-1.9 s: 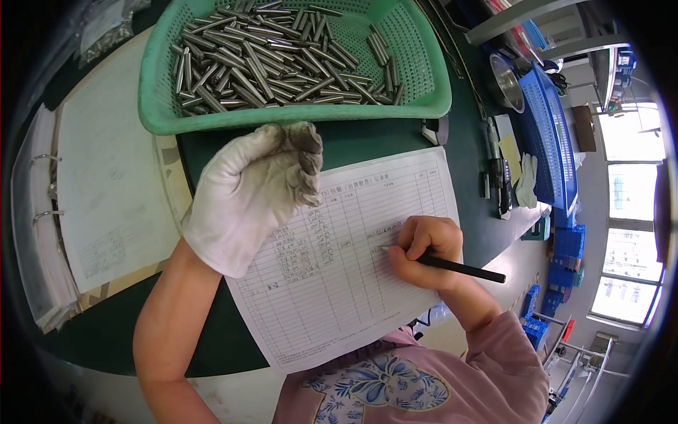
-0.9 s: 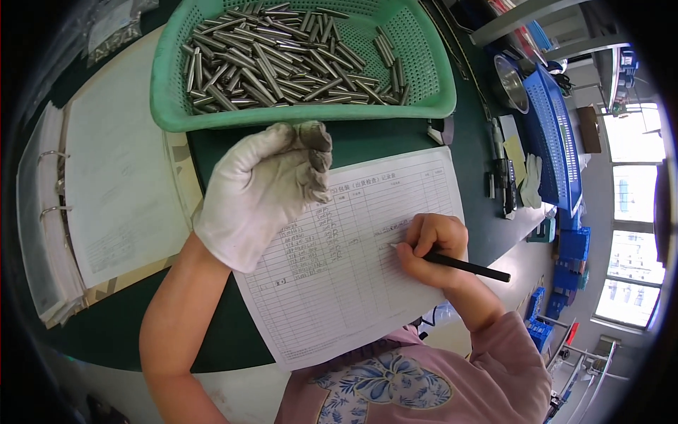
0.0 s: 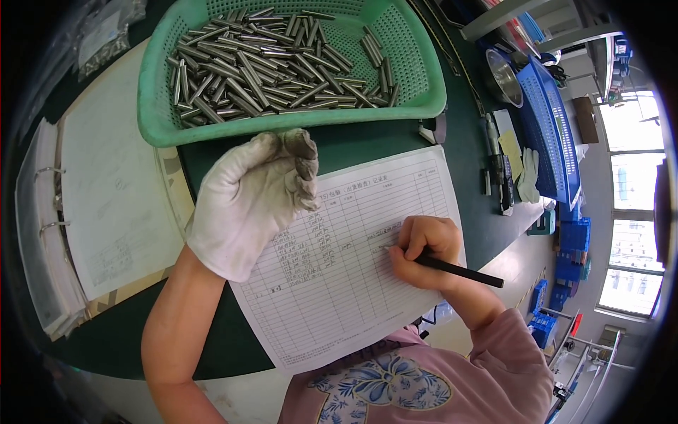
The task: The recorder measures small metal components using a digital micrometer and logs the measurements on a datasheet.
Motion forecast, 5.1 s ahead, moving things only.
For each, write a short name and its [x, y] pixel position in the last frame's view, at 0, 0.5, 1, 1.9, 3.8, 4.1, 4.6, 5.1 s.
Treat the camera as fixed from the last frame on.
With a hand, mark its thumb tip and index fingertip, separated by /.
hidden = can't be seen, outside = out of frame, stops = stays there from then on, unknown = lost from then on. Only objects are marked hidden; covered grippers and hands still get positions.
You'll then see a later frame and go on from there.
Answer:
left hand: [267, 135]/[306, 142] [265, 136]/[306, 145] [276, 137]/[310, 143] [262, 128]/[305, 136] [262, 132]/[300, 138] [278, 142]/[315, 148] [280, 133]/[319, 145] [271, 137]/[307, 142]

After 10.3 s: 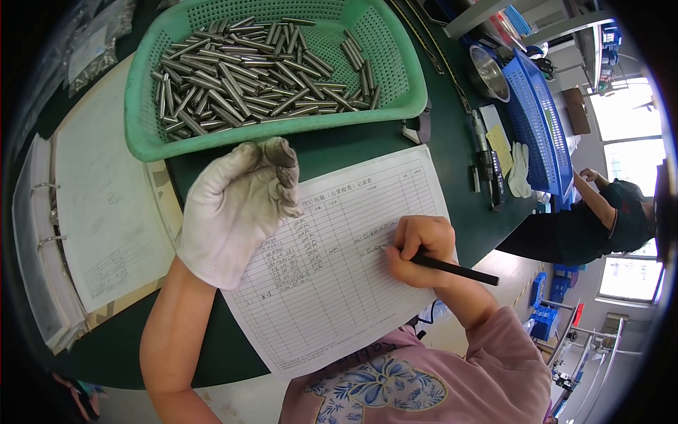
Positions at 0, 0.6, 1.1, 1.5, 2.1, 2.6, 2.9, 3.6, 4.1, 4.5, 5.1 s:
black pen: [440, 265] [441, 264] [442, 263] [418, 251] [456, 212] [420, 221] stops
digital micrometer: [421, 126] [421, 126] [421, 126] [421, 126] [421, 126] [421, 126] [421, 126] [441, 103] [442, 97] [524, 170] [418, 207]
steel pin: hidden hidden hidden hidden hidden hidden hidden hidden [218, 59] [310, 218] [324, 250]
right hand: [391, 249]/[414, 255] [391, 249]/[415, 255] [392, 248]/[416, 254] [382, 236]/[395, 224] [432, 201]/[431, 180] [442, 196]/[438, 175] [439, 165]/[438, 142] [429, 117]/[440, 101] [423, 89]/[433, 102] [505, 115]/[457, 96] [421, 133]/[365, 182]

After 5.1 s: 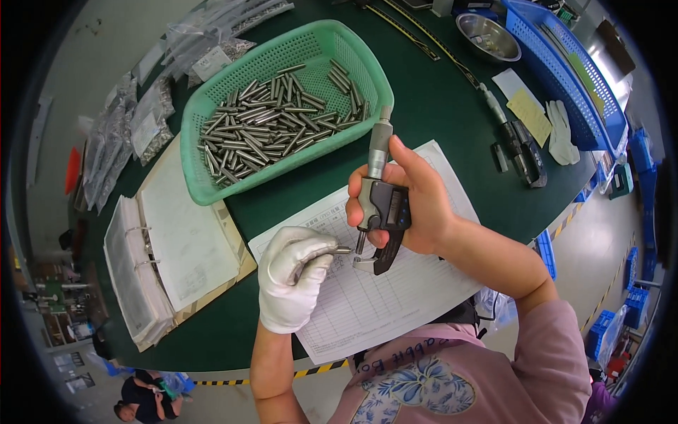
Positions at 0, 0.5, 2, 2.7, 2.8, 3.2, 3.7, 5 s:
digital micrometer: [381, 205] [381, 208] [378, 209] [380, 209] [381, 210] [379, 209] [380, 211] [376, 220]
steel pin: [334, 251] [341, 261] [333, 262] [325, 261] [324, 262] [323, 262] [323, 262] hidden
left hand: [328, 256]/[330, 243] [333, 265]/[335, 251] [333, 271]/[329, 249] [334, 264]/[321, 251] [334, 265]/[322, 251] [333, 266]/[324, 253] [331, 268]/[326, 252] [265, 144]/[268, 132]
right hand: [396, 134]/[353, 192] [386, 145]/[348, 195] [382, 139]/[341, 203] [384, 146]/[343, 199] [385, 145]/[344, 200] [379, 144]/[339, 204] [379, 144]/[339, 205] [379, 200]/[337, 203]

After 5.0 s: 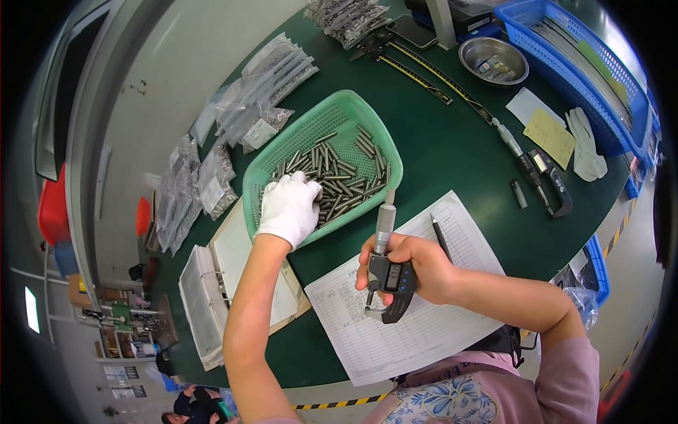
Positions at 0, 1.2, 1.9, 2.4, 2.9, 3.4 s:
left hand: [313, 206]/[315, 195] [361, 317]/[354, 307] [373, 321]/[365, 309] stops
right hand: [395, 257]/[364, 259] [397, 207]/[372, 260] [395, 220]/[368, 269] [395, 216]/[369, 272] [389, 220]/[366, 274] [388, 222]/[368, 273]

